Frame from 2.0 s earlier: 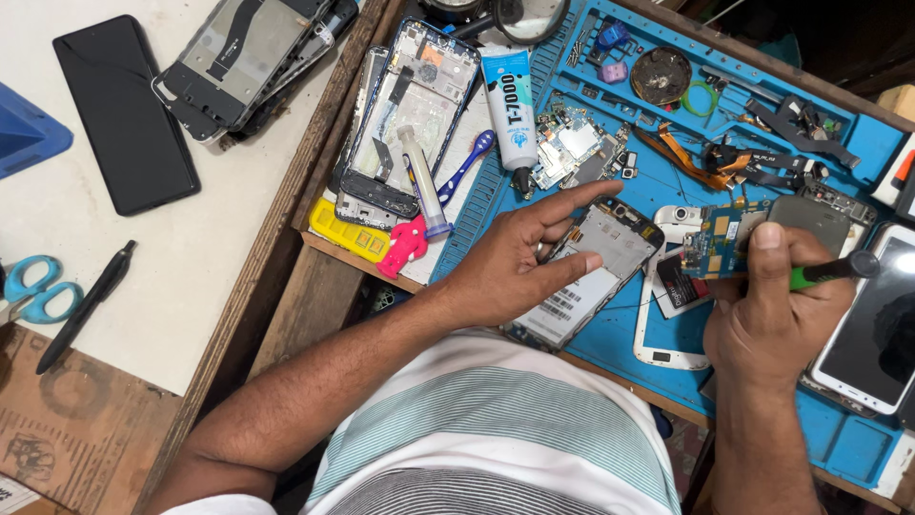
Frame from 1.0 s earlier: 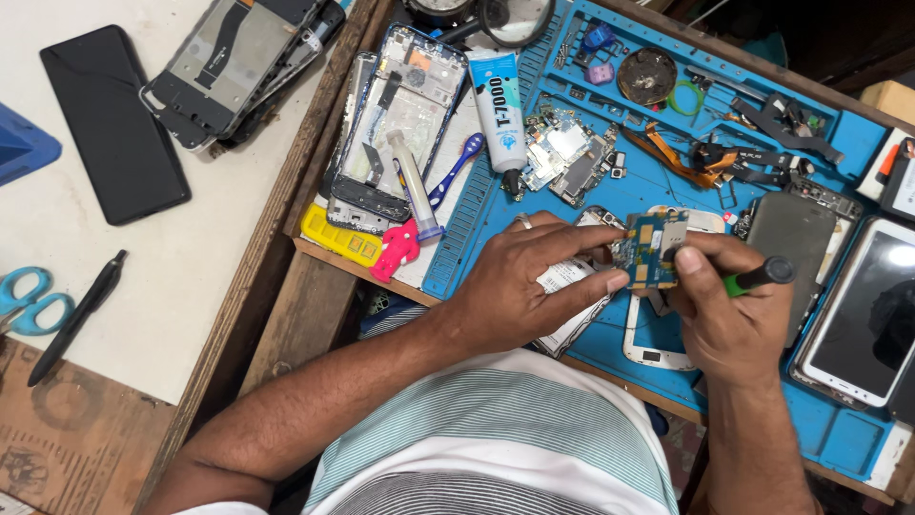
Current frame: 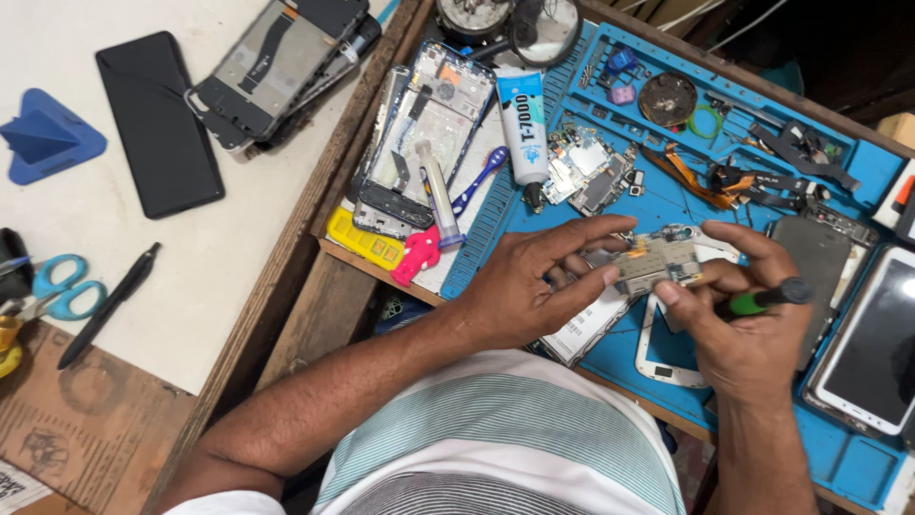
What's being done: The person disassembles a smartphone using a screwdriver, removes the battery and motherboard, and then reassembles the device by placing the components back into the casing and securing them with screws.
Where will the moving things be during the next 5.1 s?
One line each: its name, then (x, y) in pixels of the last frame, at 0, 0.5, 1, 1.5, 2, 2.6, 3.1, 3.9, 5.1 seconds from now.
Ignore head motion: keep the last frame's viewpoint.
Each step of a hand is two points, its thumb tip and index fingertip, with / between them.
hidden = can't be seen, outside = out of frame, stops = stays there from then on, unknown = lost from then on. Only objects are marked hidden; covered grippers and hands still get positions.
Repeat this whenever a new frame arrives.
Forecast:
blue phone motherboard: (656, 262) (663, 253) (658, 253) (659, 253) (658, 253) (658, 250) (653, 252) (668, 243) (666, 246)
green and black screwdriver: (761, 299) (770, 290) (767, 288) (766, 288) (764, 285) (765, 282) (760, 282) (774, 281) (770, 283)
black magnifying glass: (543, 30) (543, 30) (543, 30) (559, 23) (487, 36) (389, 55) (397, 81) (391, 74) (391, 74)
T-7000 glue tube: (525, 129) (515, 99) (510, 101) (514, 112) stops
blue-edged phone frame: (427, 134) (414, 115) (404, 117) (419, 149) (419, 149) (419, 149) (419, 149) (429, 131) (436, 135)
left hand: (614, 271)/(632, 220) (498, 163)/(511, 137) (496, 176)/(498, 144) (550, 18)/outside unknown
right hand: (668, 290)/(708, 231) (673, 281)/(705, 238) (672, 282)/(699, 240) (671, 282)/(696, 241) (672, 281)/(694, 243) (673, 278)/(692, 242) (670, 278)/(689, 243) (679, 273)/(712, 226) (679, 276)/(710, 229)

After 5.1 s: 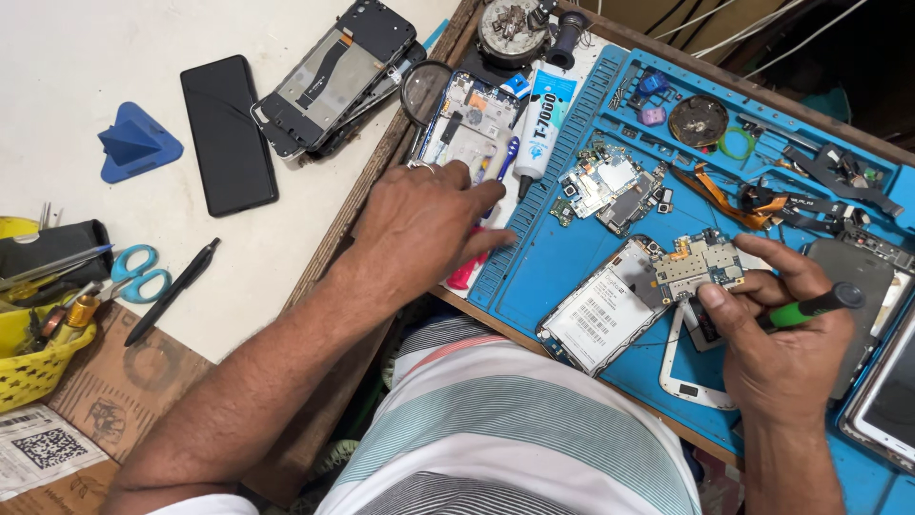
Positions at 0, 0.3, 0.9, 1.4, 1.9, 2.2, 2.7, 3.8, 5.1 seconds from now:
blue phone motherboard: (696, 266) (693, 264) (693, 287) (673, 291) (671, 282) (669, 286) (671, 279) (696, 272) (664, 284)
green and black screwdriver: (806, 308) (803, 309) (796, 337) (747, 361) (719, 353) (721, 360) (727, 361) (775, 338) (727, 337)
left hand: (508, 247)/(492, 199) (500, 231)/(507, 189) (655, 266)/(682, 249) (635, 267)/(673, 255) (634, 259)/(666, 245) (635, 262)/(668, 247) (638, 263)/(674, 232) (661, 276)/(671, 241) (646, 272)/(648, 263)
right hand: (710, 296)/(743, 250) (702, 297)/(739, 248) (719, 303)/(726, 286) (706, 308)/(717, 305) (683, 304)/(704, 274) (683, 308)/(701, 289) (694, 307)/(710, 289) (694, 301)/(735, 246) (663, 305)/(697, 289)

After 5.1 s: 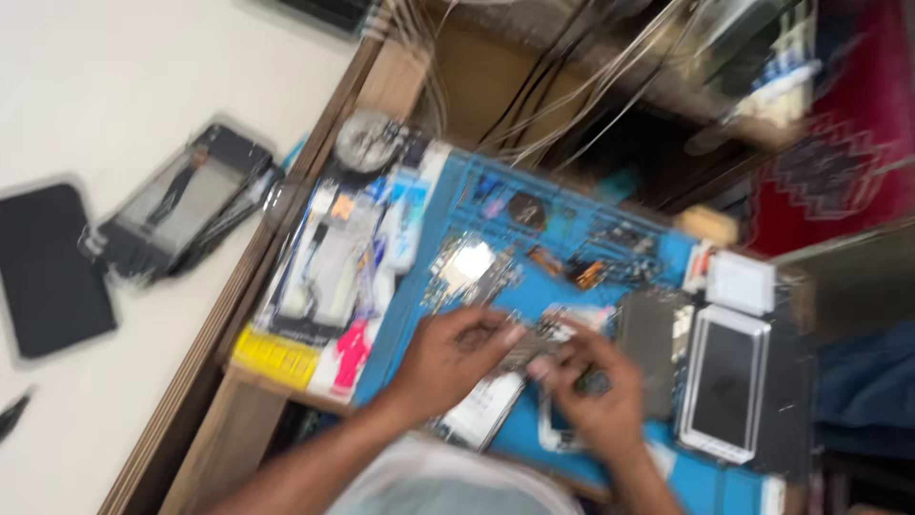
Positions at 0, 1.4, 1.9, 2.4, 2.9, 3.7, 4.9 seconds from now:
blue phone motherboard: (532, 345) (508, 333) (514, 331) (526, 326) (543, 330) (548, 345) (538, 352)
green and black screwdriver: (589, 382) (548, 367) (569, 360) (574, 359) (629, 363) (601, 403) (631, 367)
left hand: (514, 338)/(516, 329) (495, 322)/(497, 319) (501, 353)/(502, 302) (505, 343)/(511, 294) (513, 328)/(532, 299) (513, 338)/(531, 292) (516, 329)/(535, 306)
right hand: (536, 364)/(559, 344) (501, 370)/(522, 306) (515, 363)/(536, 311) (522, 357)/(547, 302) (565, 357)/(572, 311) (581, 354)/(579, 348) (564, 364)/(567, 332)

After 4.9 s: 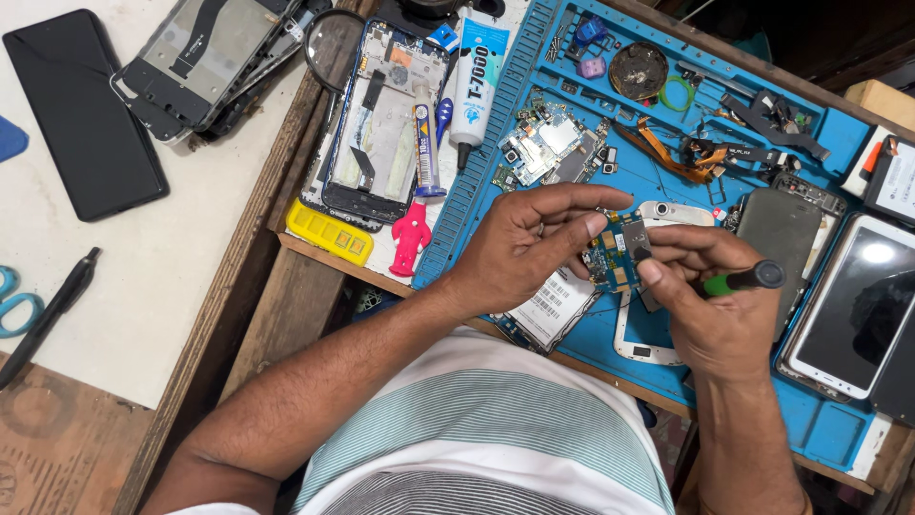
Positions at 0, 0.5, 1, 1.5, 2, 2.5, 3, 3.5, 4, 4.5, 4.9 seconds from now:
blue phone motherboard: (620, 255) (624, 261) (640, 269) (622, 271) (599, 243) (584, 231) (586, 233) (585, 225) (577, 229) stops
green and black screwdriver: (736, 280) (732, 272) (740, 276) (714, 279) (674, 269) (664, 260) (639, 298) (591, 324) (656, 262) stops
left hand: (600, 226)/(626, 200) (607, 238)/(629, 207) (619, 272)/(635, 224) (617, 271)/(634, 237) (589, 256)/(594, 237) (564, 241)/(575, 223) (557, 232)/(562, 202) (556, 241)/(564, 233) (554, 232)/(561, 229) (557, 225)/(561, 224) (566, 231)/(555, 237)
right hand: (648, 270)/(658, 234) (643, 269)/(657, 226) (666, 254)/(667, 238) (644, 258)/(652, 234) (619, 251)/(621, 240) (611, 240)/(610, 222) (609, 261)/(618, 237) (578, 275)/(596, 251) (606, 249)/(632, 211) (603, 249)/(615, 210) (605, 244)/(611, 211)

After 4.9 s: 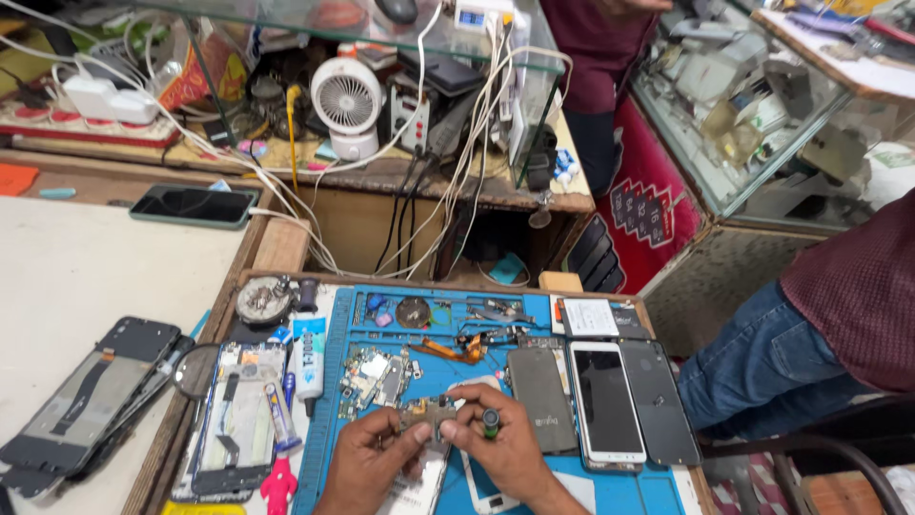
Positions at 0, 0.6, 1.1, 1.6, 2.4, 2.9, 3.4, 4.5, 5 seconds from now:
green and black screwdriver: (489, 425) (490, 425) (472, 450) (473, 439) (479, 432) (482, 433) (488, 426) (482, 433) (479, 432)
left hand: (423, 431)/(419, 440) (426, 437)/(429, 440) (424, 429)/(417, 438) (427, 438)/(417, 389) (420, 451)/(416, 405) (423, 449)/(416, 402) (424, 439)/(413, 385) (424, 437)/(419, 407) (414, 426)/(416, 415)
right hand: (450, 427)/(448, 401) (452, 425)/(450, 428) (432, 464)/(436, 395) (440, 451)/(440, 388) (442, 458)/(437, 408) (438, 461)/(437, 404) (444, 440)/(440, 393) (447, 433)/(451, 443) (445, 433)/(451, 446)

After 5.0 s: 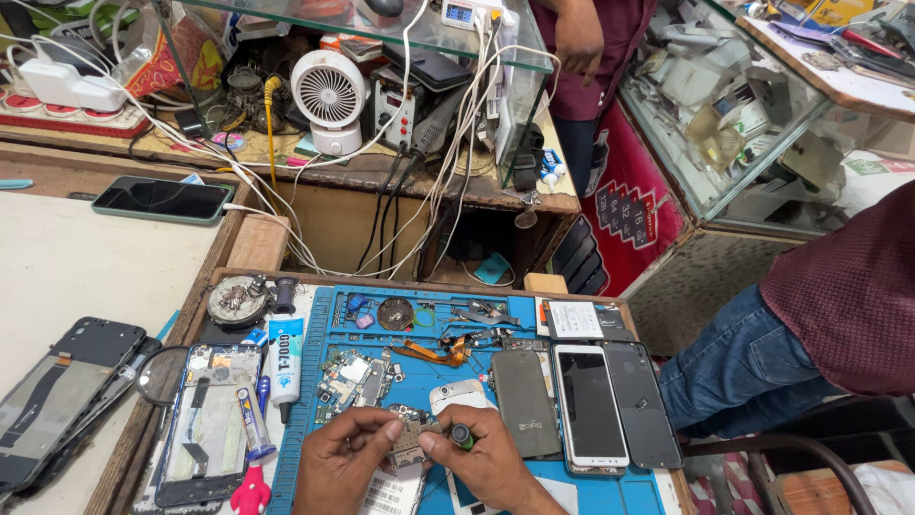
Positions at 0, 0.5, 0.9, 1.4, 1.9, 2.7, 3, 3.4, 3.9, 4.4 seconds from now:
blue phone motherboard: (412, 436) (435, 428) (433, 424) (432, 430) (434, 429) (430, 418) (361, 378) (351, 377) (353, 409) (353, 409)
green and black screwdriver: (462, 436) (503, 415) (506, 430) (508, 421) (511, 419) (508, 416) (531, 403) (536, 399) (542, 390) (524, 398)
phone chassis with white label: (393, 488) (393, 488) (393, 488) (393, 488) (393, 488) (393, 488) (393, 488) (393, 488) (404, 465) (415, 464)
left hand: (395, 430)/(397, 419) (407, 427)/(418, 414) (425, 437)/(418, 414) (409, 418)/(418, 417) (405, 415)/(418, 412) (418, 424)/(418, 417) (356, 379)/(353, 368) (354, 389)/(341, 352) (418, 469)/(378, 435) (433, 486)/(406, 431)
right hand: (427, 438)/(433, 451) (459, 425)/(465, 435) (457, 434)/(460, 430) (461, 430)/(460, 433) (464, 426)/(464, 428) (467, 424)/(466, 403) (482, 400)/(481, 390) (487, 395)/(486, 391) (495, 383)/(495, 370) (477, 394)/(479, 384)

